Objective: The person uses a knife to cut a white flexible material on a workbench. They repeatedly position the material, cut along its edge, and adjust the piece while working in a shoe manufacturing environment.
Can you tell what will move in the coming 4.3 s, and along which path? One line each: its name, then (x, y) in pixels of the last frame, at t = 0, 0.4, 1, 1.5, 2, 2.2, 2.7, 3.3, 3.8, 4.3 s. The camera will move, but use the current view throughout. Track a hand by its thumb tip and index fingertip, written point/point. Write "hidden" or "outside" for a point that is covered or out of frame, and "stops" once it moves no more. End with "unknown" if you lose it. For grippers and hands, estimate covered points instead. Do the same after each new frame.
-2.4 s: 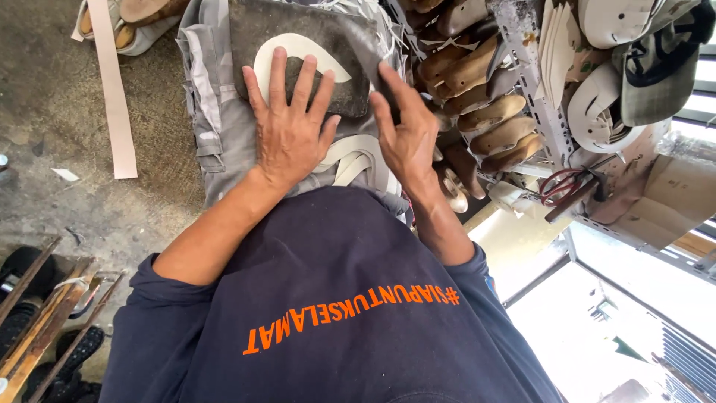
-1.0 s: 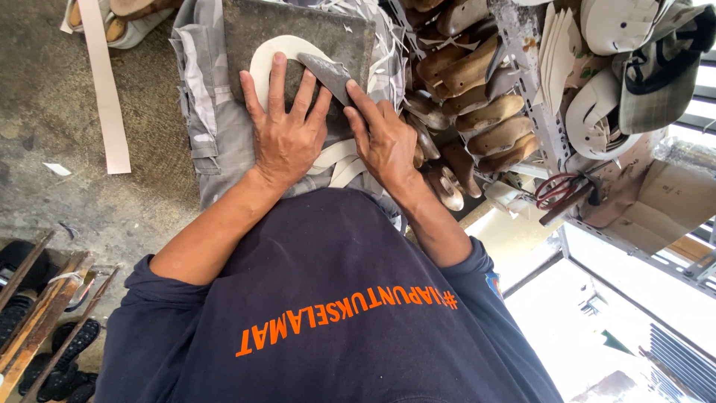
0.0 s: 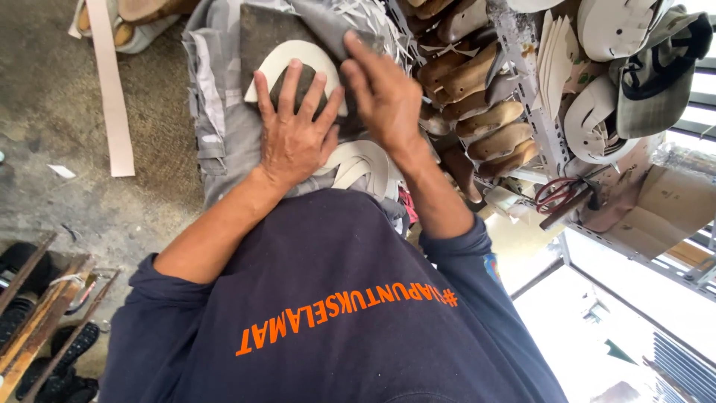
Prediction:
steel skiving knife: (333, 31) (341, 75) (343, 75) (370, 55) (341, 85) (339, 81) (319, 67) (412, 58) (403, 73) (432, 80)
white U-shaped strip: (299, 49) (296, 47) (302, 49) (329, 70) (326, 64) (323, 61) (327, 61) (319, 110) (308, 101) (274, 80)
left hand: (337, 119)/(342, 89) (335, 123)/(333, 88) (339, 120)/(331, 82) (343, 130)/(346, 97) (334, 114)/(340, 98) (337, 115)/(341, 98) (335, 114)/(339, 96) (303, 131)/(314, 126) (276, 91)/(282, 101) (291, 99)/(303, 85)
right hand: (352, 76)/(355, 46) (355, 110)/(358, 83) (357, 107)/(361, 81) (380, 86)/(383, 60) (358, 117)/(361, 93) (354, 113)/(358, 87) (340, 97)/(339, 67) (417, 99)/(423, 75) (409, 114)/(419, 88) (433, 100)/(440, 80)

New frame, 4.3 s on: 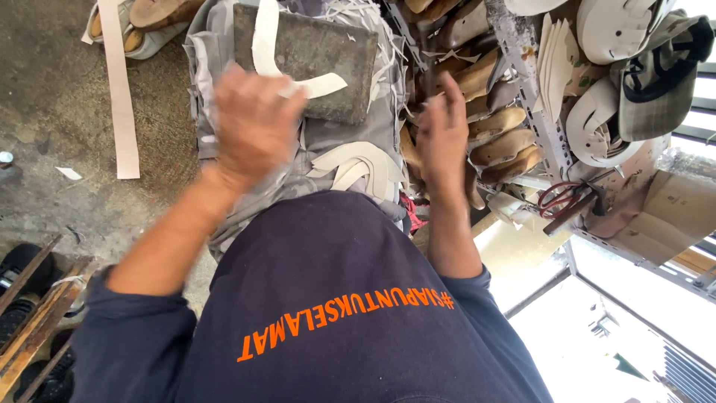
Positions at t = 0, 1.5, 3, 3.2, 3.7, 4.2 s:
steel skiving knife: (428, 82) (360, 98) (363, 82) (355, 93) (343, 89) (341, 88)
white U-shaped strip: (272, 78) (290, 58) (296, 45) (289, 48) stops
left hand: (288, 98)/(300, 84) (337, 120)/(329, 86) (337, 118)/(319, 64) (328, 122)/(317, 78) (312, 118)/(315, 86) (311, 113)/(293, 68)
right hand: (429, 101)/(436, 82) (375, 127)/(379, 101) (378, 115)/(381, 90) (373, 122)/(376, 95) (362, 117)/(362, 91) (361, 115)/(361, 91)

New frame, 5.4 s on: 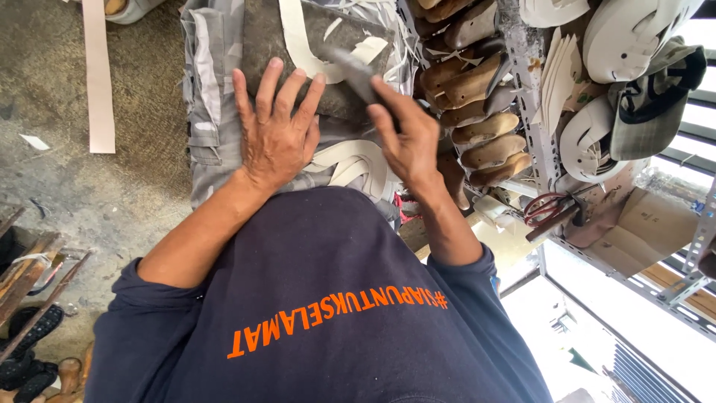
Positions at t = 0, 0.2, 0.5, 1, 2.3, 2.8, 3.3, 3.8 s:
steel skiving knife: (359, 76) (368, 78) (336, 84) (338, 88) (332, 80) (332, 66) (326, 61) (333, 61)
white U-shaped strip: (313, 69) (319, 71) (327, 68) (335, 72) (350, 79) (362, 81) (361, 79) (370, 75)
left hand: (311, 111)/(322, 79) (317, 113)/(328, 79) (320, 117)/(329, 91) (327, 125)/(320, 94) (333, 126)/(333, 98) (335, 124)/(337, 96) (337, 117)/(337, 94) (336, 118)/(341, 92)
right hand: (375, 109)/(379, 82) (381, 109)/(387, 82) (352, 116)/(354, 88) (355, 120)/(356, 93) (347, 114)/(355, 87) (344, 106)/(352, 77) (339, 99)/(347, 68) (348, 94)/(355, 62)

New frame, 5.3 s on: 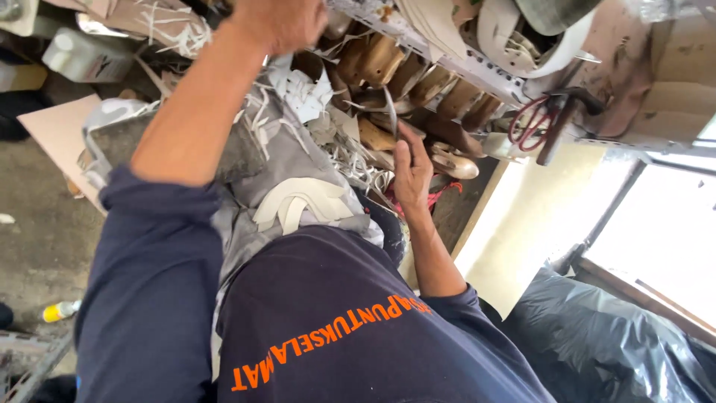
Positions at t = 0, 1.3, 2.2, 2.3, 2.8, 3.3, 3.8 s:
steel skiving knife: (393, 116) (311, 139) (235, 174) (233, 173) (210, 163) (201, 162) (214, 166)
white U-shaped strip: hidden (155, 180) (152, 160) (152, 160) (150, 159) (149, 165) (171, 161)
left hand: (323, 21)/(305, 22) (154, 194)/(119, 186) (230, 190)/(203, 162) (229, 189)/(203, 162) (225, 191)/(207, 168) (230, 192)/(210, 173) (245, 197)/(219, 174)
right hand: (401, 142)/(399, 123) (331, 171)/(326, 145) (257, 199)/(256, 177) (254, 197)/(251, 175) (236, 183)/(224, 162) (226, 173)/(211, 153) (243, 185)/(233, 163)

